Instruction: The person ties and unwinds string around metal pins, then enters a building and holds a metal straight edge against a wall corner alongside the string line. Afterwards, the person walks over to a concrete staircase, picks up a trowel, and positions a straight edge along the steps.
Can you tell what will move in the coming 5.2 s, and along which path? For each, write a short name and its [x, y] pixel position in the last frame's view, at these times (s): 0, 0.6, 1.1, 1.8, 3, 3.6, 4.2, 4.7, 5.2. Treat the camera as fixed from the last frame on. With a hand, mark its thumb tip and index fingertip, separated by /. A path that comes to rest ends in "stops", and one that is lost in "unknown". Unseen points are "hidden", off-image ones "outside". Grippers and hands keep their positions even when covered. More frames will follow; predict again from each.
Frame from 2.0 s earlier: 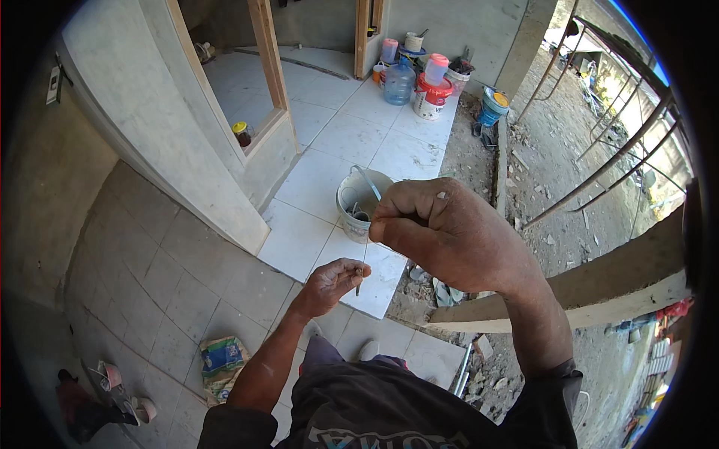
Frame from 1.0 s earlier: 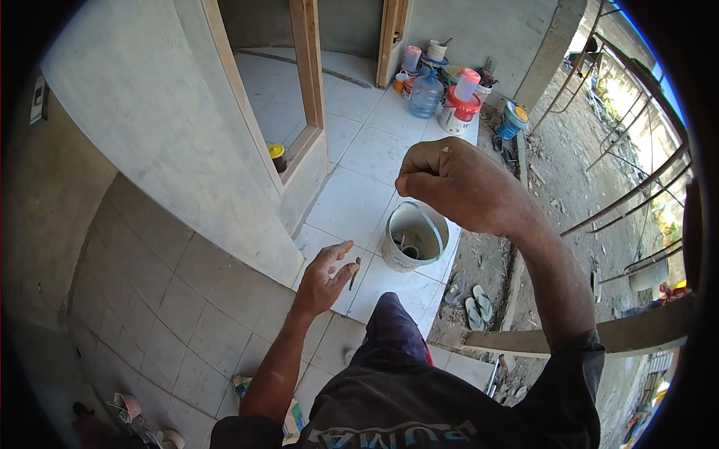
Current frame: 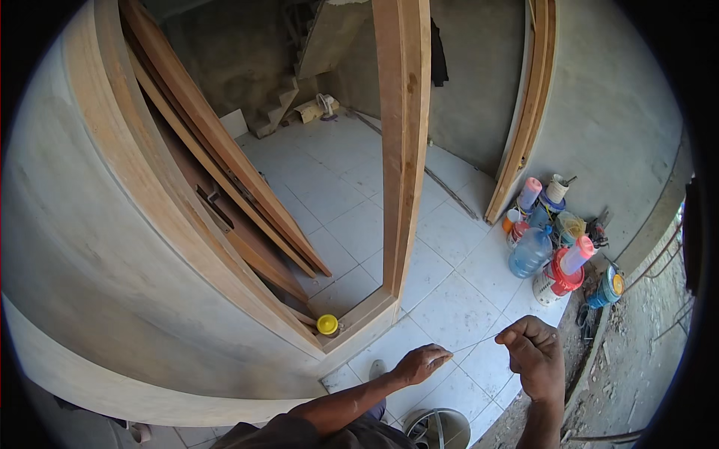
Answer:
string with a metal pin tied on: [449, 355] [466, 258] [468, 185] hidden [341, 75] [297, 80] [260, 83] [241, 88] [230, 102]
left hand: [445, 359]/[449, 353] [471, 291]/[469, 285] [512, 202]/[514, 203] [464, 146]/[464, 145] [329, 87]/[320, 87] [300, 87]/[299, 89] [262, 96]/[261, 97] [250, 122]/[249, 125] [242, 145]/[244, 148]
right hand: [508, 334]/[503, 339] [519, 181]/[520, 186] [485, 137]/[485, 139] [427, 79]/[429, 80] [325, 54]/[326, 57] [289, 61]/[291, 63] [255, 59]/[256, 61] [236, 64]/[235, 66] [229, 64]/[229, 66]

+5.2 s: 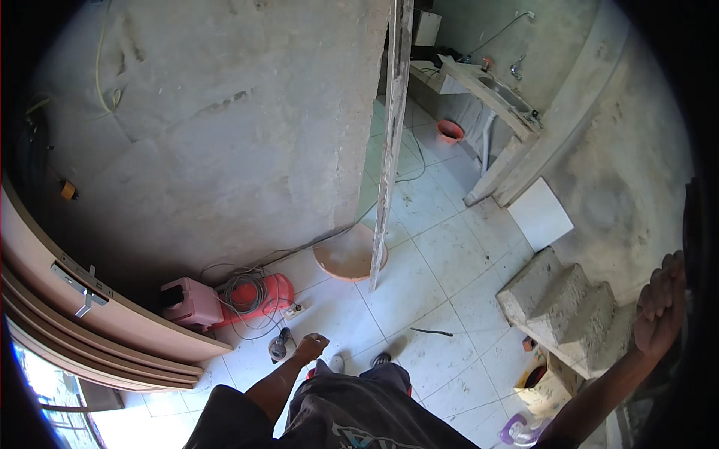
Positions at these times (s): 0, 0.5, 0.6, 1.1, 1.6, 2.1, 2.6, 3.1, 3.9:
string with a metal pin tied on: [431, 331] [491, 248] [497, 237] [508, 213] [502, 222] [473, 238] [419, 252] [419, 253] [423, 267]
orange plastic basin: [349, 253] [349, 253] [349, 253] [349, 253] [349, 253] [349, 253] [349, 253] [346, 260] [329, 265]
left hand: [329, 341]/[325, 344] [348, 318]/[341, 322] [353, 313]/[346, 318] [357, 293]/[351, 298] [363, 294]/[356, 299] [357, 317]/[353, 323] [373, 318]/[371, 324] [353, 297]/[349, 308] [342, 297]/[348, 298]
right hand: [679, 271]/[673, 272] [629, 190]/[626, 189] [622, 183]/[619, 182] [607, 174]/[604, 172] [599, 179]/[596, 179] [568, 180]/[567, 186] [561, 204]/[556, 206] [548, 182]/[544, 190] [541, 201]/[536, 210]

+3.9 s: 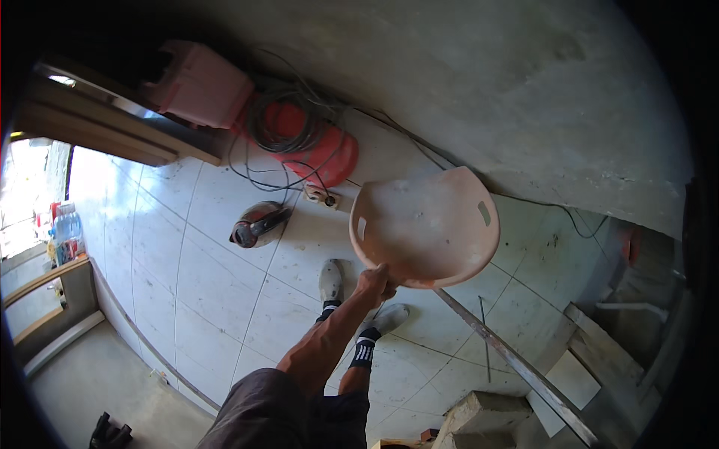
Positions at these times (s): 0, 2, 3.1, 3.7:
string with a metal pin tied on: [485, 337] [539, 435] hidden hidden

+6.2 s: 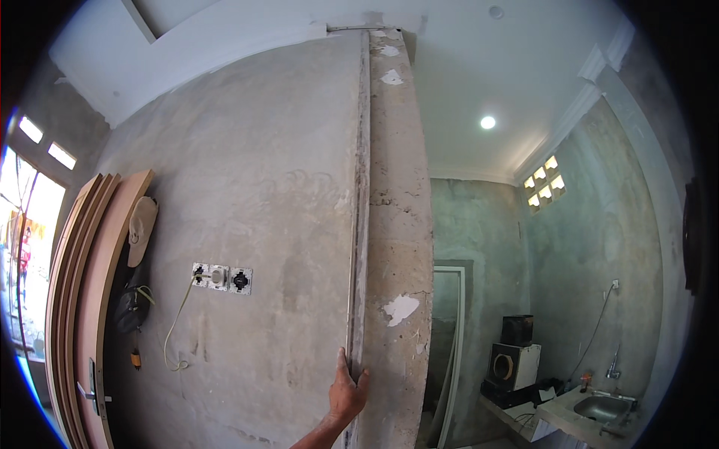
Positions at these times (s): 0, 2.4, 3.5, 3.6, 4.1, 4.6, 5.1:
long metal straight edge: [359, 247] [355, 241] [357, 256] [356, 260] [357, 260] [362, 266] [359, 304]

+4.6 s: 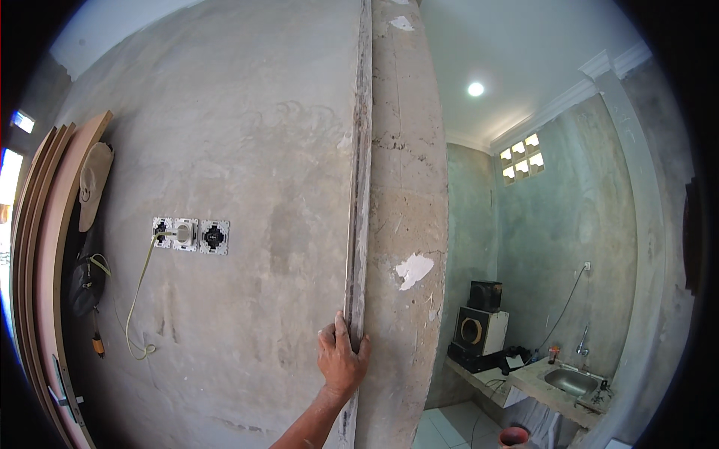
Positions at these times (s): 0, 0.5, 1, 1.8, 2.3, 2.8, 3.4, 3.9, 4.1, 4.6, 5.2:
string with a metal pin tied on: hidden [477, 422] [457, 374] [414, 343] [396, 348] [387, 338] [379, 305] [422, 330] [445, 341] [478, 379] [517, 397]
long metal straight edge: [359, 219] [355, 264] [358, 287] [368, 254] [368, 238] [359, 234] [354, 213] [347, 213] [337, 210] [311, 219] [287, 240]
left hand: [362, 340]/[336, 314] [363, 339]/[338, 312] [364, 339]/[338, 310] [373, 342]/[354, 308] [372, 342]/[358, 306] [363, 337]/[344, 307] [362, 326]/[339, 298] [354, 323]/[328, 296] [342, 328]/[318, 302] [322, 351]/[317, 337] [310, 353]/[309, 350]
right hand: [509, 446]/outside [499, 394]/[498, 403] [486, 292]/[486, 302] [435, 248]/[438, 245] [417, 246]/[423, 244] [403, 222]/[408, 219] [399, 193]/[401, 195] [445, 233]/[443, 235] [462, 270]/[458, 270] [482, 346]/[479, 345] [525, 376]/[522, 372]

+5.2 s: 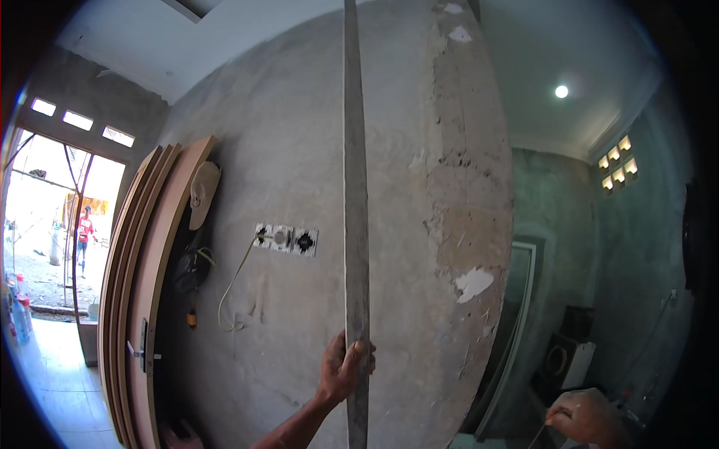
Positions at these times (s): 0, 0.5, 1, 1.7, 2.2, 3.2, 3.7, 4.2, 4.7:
string with a metal pin tied on: [538, 436] hidden hidden hidden hidden hidden hidden hidden outside
long metal straight edge: [356, 247] [280, 291] [217, 324] outside [551, 341] [444, 260] [425, 244] [427, 259] [307, 428]
left hand: [358, 342]/[363, 342] [295, 341]/[307, 338] [249, 334]/[252, 318] outside outside outside outside outside outside
right hand: [553, 414]/[555, 409] outside outside outside [450, 448]/outside [367, 422]/[368, 446] [326, 420]/[354, 442] [351, 432]/[368, 434] outside

